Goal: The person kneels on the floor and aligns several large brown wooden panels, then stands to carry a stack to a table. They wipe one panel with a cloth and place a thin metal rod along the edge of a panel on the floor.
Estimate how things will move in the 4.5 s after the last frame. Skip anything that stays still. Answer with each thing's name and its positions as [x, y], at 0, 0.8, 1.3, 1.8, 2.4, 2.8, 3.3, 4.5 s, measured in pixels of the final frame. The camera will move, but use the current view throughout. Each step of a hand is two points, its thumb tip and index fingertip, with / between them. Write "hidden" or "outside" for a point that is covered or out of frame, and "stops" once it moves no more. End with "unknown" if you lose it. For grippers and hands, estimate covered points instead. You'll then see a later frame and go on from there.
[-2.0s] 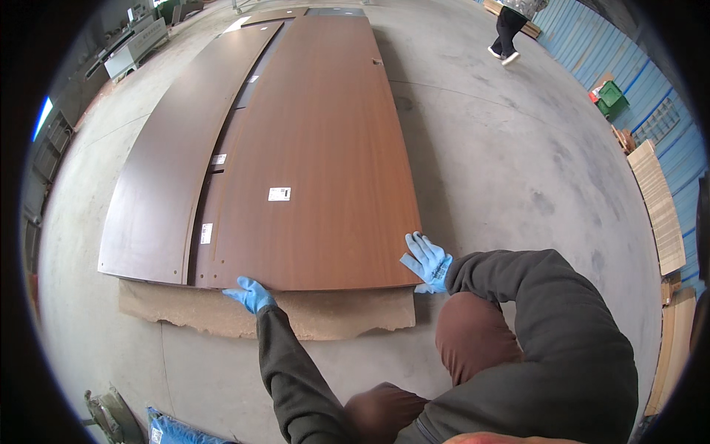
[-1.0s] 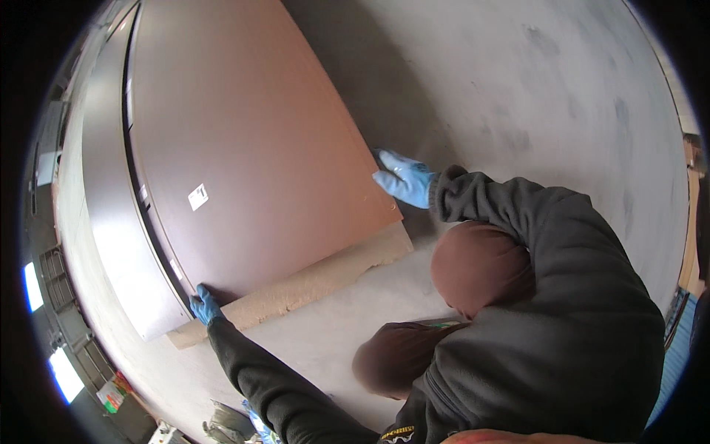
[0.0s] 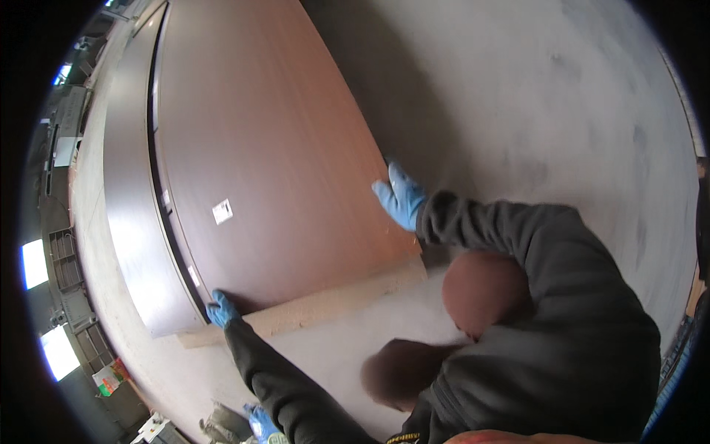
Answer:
long wide brown wooden panel: [246, 117] [235, 51] stops
left hand: [215, 289]/[214, 302] [367, 256]/[332, 245] [421, 432]/[376, 421] outside outside unknown
right hand: [376, 187]/[384, 167] [513, 317]/[503, 306] [636, 182]/[628, 188] outside unknown

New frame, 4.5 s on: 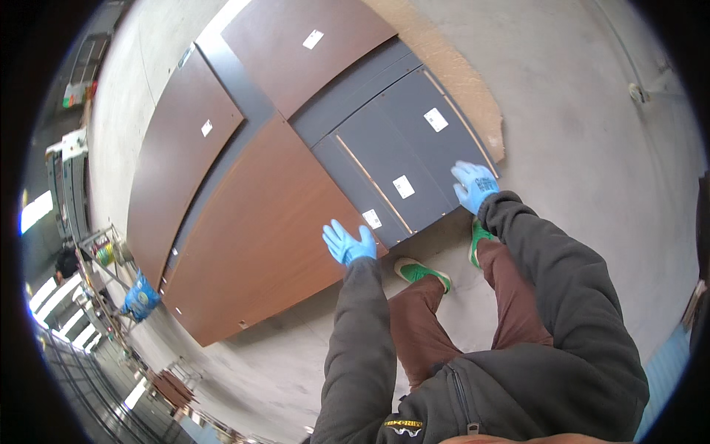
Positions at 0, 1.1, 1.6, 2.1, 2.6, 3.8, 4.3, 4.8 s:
short brown wooden panel: [297, 39] [303, 41] [308, 43] [308, 37] [307, 40] [311, 41] [325, 50] [360, 96]
left hand: [364, 229]/[332, 222] [360, 204]/[329, 202] [362, 205]/[329, 203] [361, 206]/[329, 203] [354, 195]/[326, 194] [329, 127]/[298, 122] [328, 118]/[318, 101] [381, 180]/[377, 165]
right hand: [455, 186]/[452, 172] [328, 102]/[318, 81] [333, 100]/[330, 88] [393, 29]/[410, 31] [389, 34]/[401, 28] [388, 16]/[398, 21] [408, 33]/[414, 43] [466, 95]/[472, 106]

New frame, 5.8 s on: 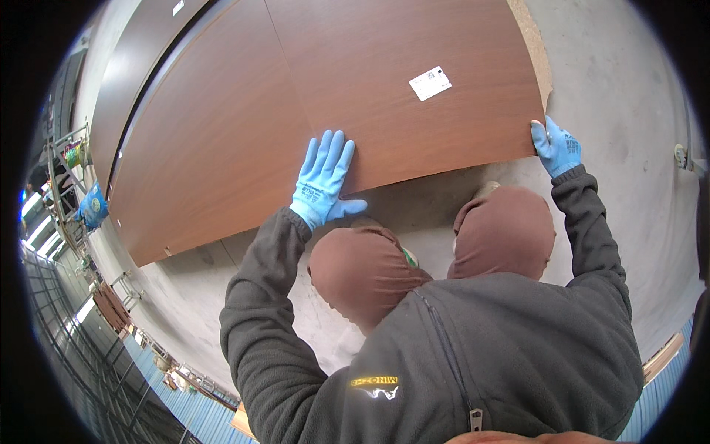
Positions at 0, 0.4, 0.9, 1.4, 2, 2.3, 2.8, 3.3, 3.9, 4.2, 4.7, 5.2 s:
short brown wooden panel: [402, 61] [403, 67] [398, 55] [402, 43] [402, 43] [402, 43] [402, 43] [398, 45] [420, 50] stops
left hand: [362, 202]/[351, 142] [347, 198]/[350, 151] [343, 196]/[313, 169] [284, 205]/[297, 204] [289, 203]/[300, 202] [287, 205]/[296, 204] [284, 208]/[287, 213] [276, 186]/[252, 200] [318, 144]/[282, 127] [455, 181]/[463, 134] [459, 171]/[471, 140] [457, 172]/[471, 139]
right hand: [534, 124]/[538, 117] [536, 124]/[542, 118] [500, 116]/[497, 96] [340, 201]/[302, 186] [323, 194]/[304, 183] [324, 197]/[302, 184] [360, 92]/[347, 56] [495, 13]/[495, 13] [531, 53]/[524, 46] [552, 147]/[548, 130] [544, 162]/[543, 140] [541, 159]/[542, 141]

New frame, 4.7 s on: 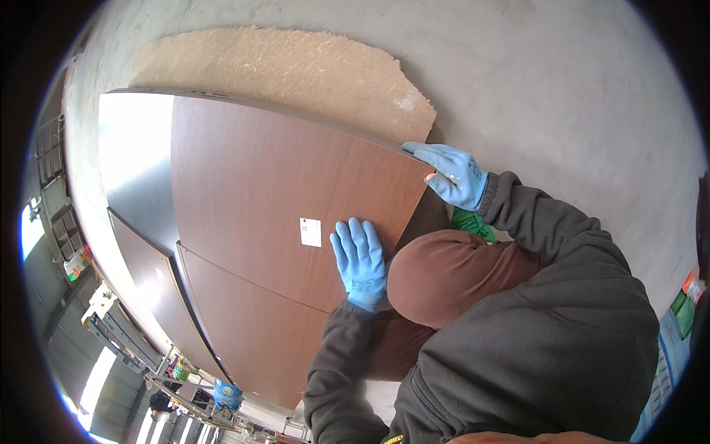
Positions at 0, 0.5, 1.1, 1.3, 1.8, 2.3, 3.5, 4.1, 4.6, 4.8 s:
long wide brown wooden panel: [250, 333] [250, 333] [250, 333] [250, 333] [250, 333] [267, 347] [273, 347] [253, 335] stops
left hand: [386, 247]/[366, 224] [387, 248]/[366, 224] [393, 250]/[366, 221] [364, 263]/[329, 239] [326, 321]/[309, 337] [327, 315]/[311, 332] unknown
right hand: [426, 182]/[414, 149] [424, 179]/[415, 150] [426, 178]/[422, 148] [427, 171]/[422, 134] [267, 273]/[235, 270] [261, 297]/[234, 287] [260, 298]/[234, 286] [254, 287]/[227, 280] [266, 118]/[271, 88] [263, 121]/[271, 89]

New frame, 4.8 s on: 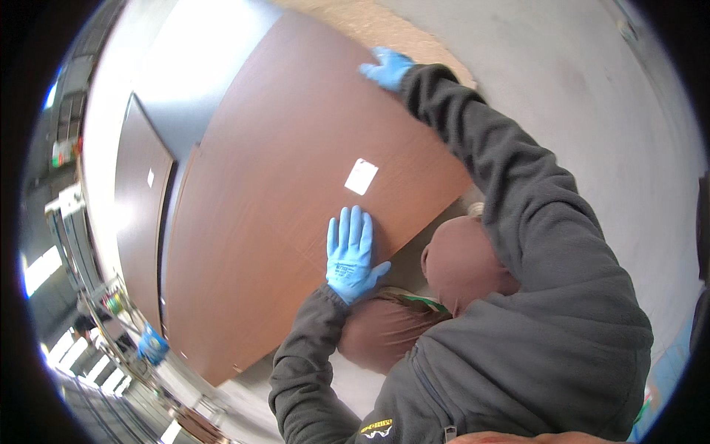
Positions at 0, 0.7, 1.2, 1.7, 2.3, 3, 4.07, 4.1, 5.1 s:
short brown wooden panel: [322, 147] [321, 144] [316, 145] [318, 147] [316, 150] [320, 154] [321, 153] [321, 153] [317, 161]
left hand: [384, 267]/[363, 218] [385, 265]/[368, 215] [389, 267]/[374, 219] [390, 269]/[376, 221] [394, 268]/[378, 218] [320, 226]/[271, 220] [307, 232]/[265, 223] [307, 231]/[265, 223] [300, 233]/[262, 224]
right hand: [360, 68]/[374, 50] [356, 71]/[364, 56] [301, 29]/[315, 17] [305, 28]/[314, 18] [301, 29]/[313, 17] [286, 66]/[294, 29] [395, 26]/[392, 24] [416, 44]/[411, 38] [459, 158]/[459, 129]

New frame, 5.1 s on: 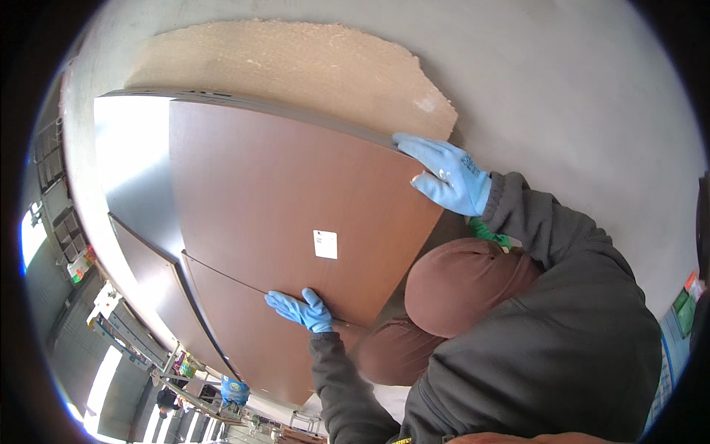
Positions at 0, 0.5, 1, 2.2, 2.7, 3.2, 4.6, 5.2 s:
long wide brown wooden panel: [257, 339] [257, 339] [257, 339] [257, 339] [257, 339] [257, 339] [274, 351] [280, 351]
short brown wooden panel: [291, 213] [289, 211] [293, 211] [286, 206] [290, 211] [291, 218] [271, 247] [271, 247]
right hand: [419, 182]/[408, 144] [438, 199]/[439, 147] [442, 200]/[439, 153] [445, 174]/[437, 150] [445, 175]/[436, 145] [448, 174]/[435, 144] [280, 310]/[253, 301] [273, 305]/[244, 289]

